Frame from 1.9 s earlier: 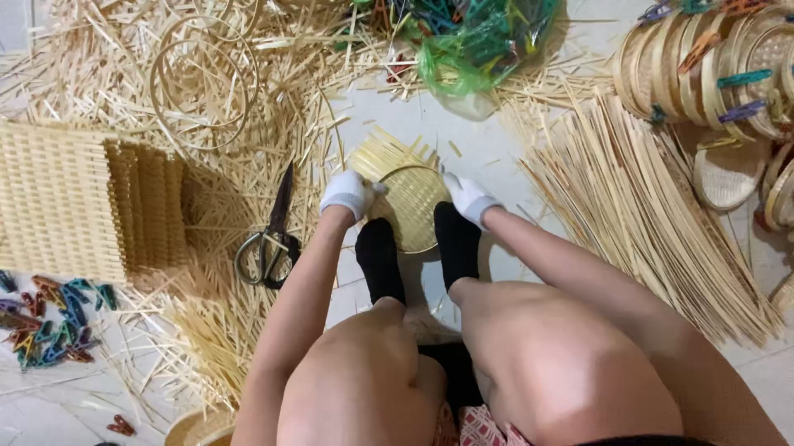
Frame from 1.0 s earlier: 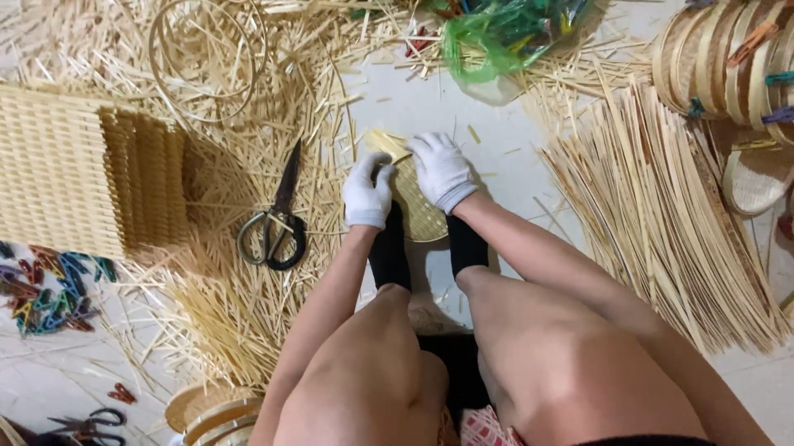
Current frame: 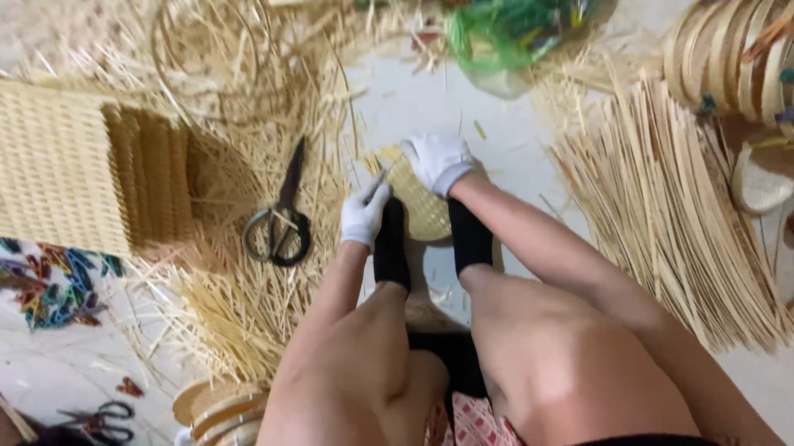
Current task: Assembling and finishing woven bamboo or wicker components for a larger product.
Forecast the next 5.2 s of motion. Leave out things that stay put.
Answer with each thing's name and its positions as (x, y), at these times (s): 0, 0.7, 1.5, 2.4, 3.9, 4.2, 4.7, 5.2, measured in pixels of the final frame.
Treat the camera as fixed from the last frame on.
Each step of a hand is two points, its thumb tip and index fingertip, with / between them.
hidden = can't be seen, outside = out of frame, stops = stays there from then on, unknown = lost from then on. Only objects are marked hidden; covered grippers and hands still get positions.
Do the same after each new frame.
round woven bamboo tray: (419, 198) (404, 145) (397, 130) (412, 151) (408, 129) (399, 119) (406, 128) (409, 132)
round wooden mold with block handle: hidden hidden (395, 111) (413, 140) (403, 133) (395, 123) (400, 126) (409, 131)
left hand: (387, 187)/(383, 174) (369, 170)/(362, 145) (375, 151)/(363, 103) (390, 181)/(380, 153) (364, 207)/(358, 190) (368, 212)/(362, 194) (370, 206)/(368, 193) (292, 247)/(266, 240)
right hand: (404, 145)/(409, 151) (444, 97)/(444, 84) (427, 123)/(419, 101) (445, 178)/(449, 168) (385, 157)/(396, 96) (378, 144)/(383, 82) (395, 154)/(393, 96) (458, 146)/(447, 142)

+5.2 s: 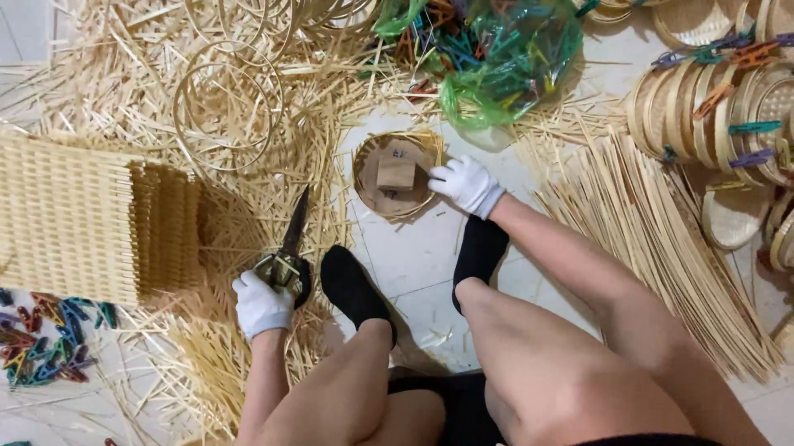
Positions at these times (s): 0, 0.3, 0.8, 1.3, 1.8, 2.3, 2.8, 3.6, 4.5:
round woven bamboo tray: (397, 176) (403, 193) (419, 203) (408, 206) (428, 204) (430, 204) (429, 201) (432, 206) (435, 197)
round wooden mold with block handle: (397, 175) (402, 182) (414, 188) (396, 210) (412, 210) (413, 205) (410, 206) (407, 208) (422, 188)
large black scissors: (288, 254) (296, 260) (316, 278) (386, 219) (303, 257) (298, 319) (383, 270) stops
left hand: (280, 285)/(254, 279) (304, 292)/(271, 283) (337, 295)/(317, 300) (400, 238)/(385, 228) (330, 271)/(318, 259) (303, 353)/(299, 328) (383, 292)/(370, 276) (374, 290)/(365, 275) (382, 282)/(372, 274)
right hand: (443, 189)/(432, 185) (436, 202)/(432, 196) (437, 210)/(435, 182) (416, 249)/(407, 206) (425, 237)/(433, 193) (434, 235)/(430, 186) (438, 235)/(424, 194) (438, 220)/(431, 175) (435, 220)/(445, 147)

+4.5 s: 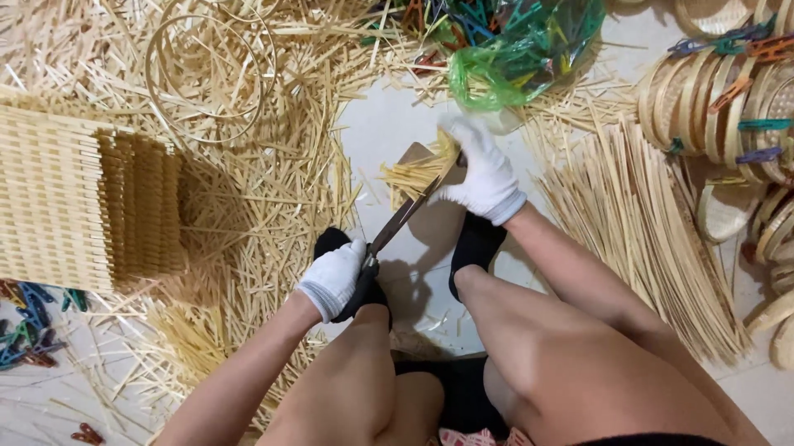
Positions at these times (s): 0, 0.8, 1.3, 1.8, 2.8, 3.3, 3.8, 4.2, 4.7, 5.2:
round woven bamboo tray: (428, 176) (430, 195) (430, 189) (440, 178) (432, 193) (435, 189) (443, 170) (444, 175) (445, 176) (448, 181)
round wooden mold with block handle: (414, 166) (409, 180) (407, 183) (414, 174) (404, 187) (413, 180) (419, 166) (420, 167) (423, 168) (424, 172)
large black scissors: (373, 250) (378, 252) (371, 249) (372, 249) (378, 244) (370, 247) (370, 244) (387, 228) (378, 253) (377, 253)
left hand: (368, 265)/(357, 256) (377, 270)/(364, 248) (357, 272)/(350, 254) (362, 262)/(356, 252) (369, 272)/(362, 240) (357, 269)/(351, 245) (362, 265)/(353, 250) (380, 247)/(371, 225) (373, 267)/(362, 257) (366, 270)/(356, 260)
right hand: (427, 200)/(441, 123) (440, 208)/(434, 159) (436, 205)/(436, 161) (429, 209)/(441, 136) (425, 209)/(428, 166) (434, 202)/(444, 145) (435, 200)/(460, 117) (448, 191)/(460, 127) (450, 188)/(454, 123) (452, 185)/(453, 157)

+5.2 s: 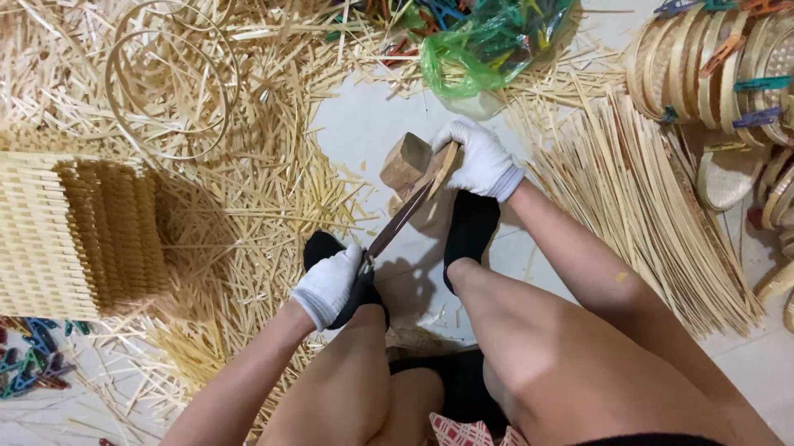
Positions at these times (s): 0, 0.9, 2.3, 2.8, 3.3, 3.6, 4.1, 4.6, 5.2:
round woven bamboo tray: (438, 173) (429, 184) (420, 191) (418, 187) (435, 178) (439, 169) (391, 186) (386, 201) (392, 199)
round wooden mold with block handle: (412, 167) (408, 173) (399, 183) (398, 181) (429, 180) (440, 175) (392, 193) (387, 207) (394, 200)
large black scissors: (372, 253) (372, 251) (368, 261) (369, 256) (332, 276) (242, 239) stops
left hand: (361, 271)/(351, 262) (371, 266)/(359, 257) (362, 281)/(352, 267) (365, 272)/(354, 258) (324, 291)/(308, 286) (259, 257)/(243, 260) (338, 177)/(334, 158) (352, 173)/(355, 172) (388, 188)/(359, 158)
right hand: (442, 177)/(441, 149) (435, 197)/(433, 158) (425, 205)/(423, 173) (417, 206)/(415, 156) (450, 170)/(451, 138) (479, 150)/(464, 133) (417, 155)/(407, 149) (404, 164)/(400, 168) (399, 158)/(401, 157)

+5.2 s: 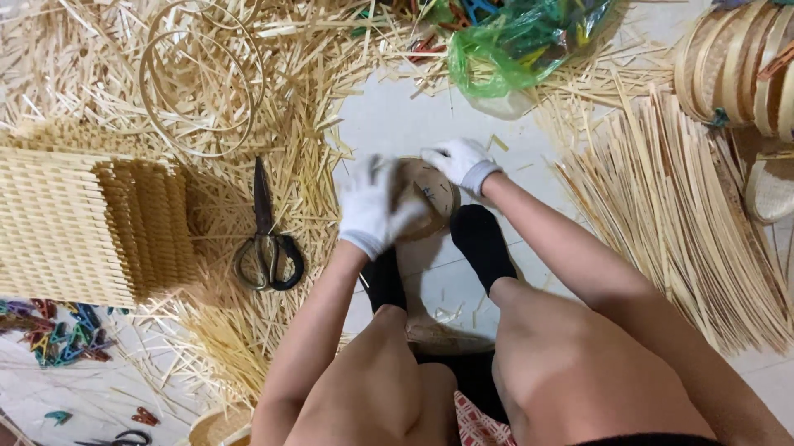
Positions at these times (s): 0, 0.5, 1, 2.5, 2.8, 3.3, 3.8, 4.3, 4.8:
round woven bamboo tray: (416, 197) (412, 197) (409, 195) (406, 199) (409, 202) (410, 206) (402, 167) stops
round wooden mold with block handle: (417, 198) (413, 198) (410, 197) (267, 216) stops
left hand: (412, 187)/(383, 155) (427, 218)/(432, 191) (425, 216)/(429, 192) (298, 200)/(273, 189) (372, 186)/(366, 178) (378, 185)/(372, 183) (371, 192)/(358, 179) (382, 198)/(352, 171) (392, 208)/(349, 170)
right hand: (424, 155)/(427, 154) (427, 158)/(426, 156) (434, 155)/(431, 154) (436, 167)/(442, 164) (431, 159)/(434, 158) (390, 172)/(396, 166) (436, 163)/(443, 144) (434, 189)/(444, 129) (432, 189)/(443, 130)

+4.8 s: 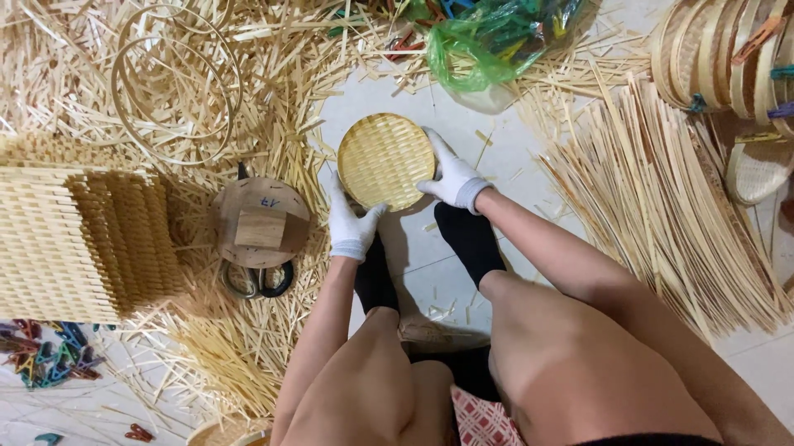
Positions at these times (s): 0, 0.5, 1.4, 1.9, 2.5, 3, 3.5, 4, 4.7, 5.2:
round woven bamboo tray: (386, 162) (397, 206) (404, 201) (399, 207) stops
long thin bamboo strip: hidden hidden hidden (584, 164) (516, 128) (513, 114) (482, 186) (488, 197) (468, 182) (467, 184)
left hand: (382, 208)/(336, 173) (355, 193)/(352, 188) (360, 187)/(357, 180) (360, 191)/(355, 184) (356, 196)/(352, 183) (369, 188)/(360, 176) (371, 182)/(365, 182) (365, 182)/(365, 174) (364, 184)/(364, 173) (369, 178)/(363, 174)
right hand: (421, 186)/(429, 126) (426, 180)/(426, 170) (567, 158)/(569, 148) (524, 135)/(528, 116) (388, 168)/(387, 162) (381, 168)/(382, 164) (403, 173)/(405, 163) (401, 168)/(397, 162) (438, 34)/(427, 20) (419, 40)/(409, 19)

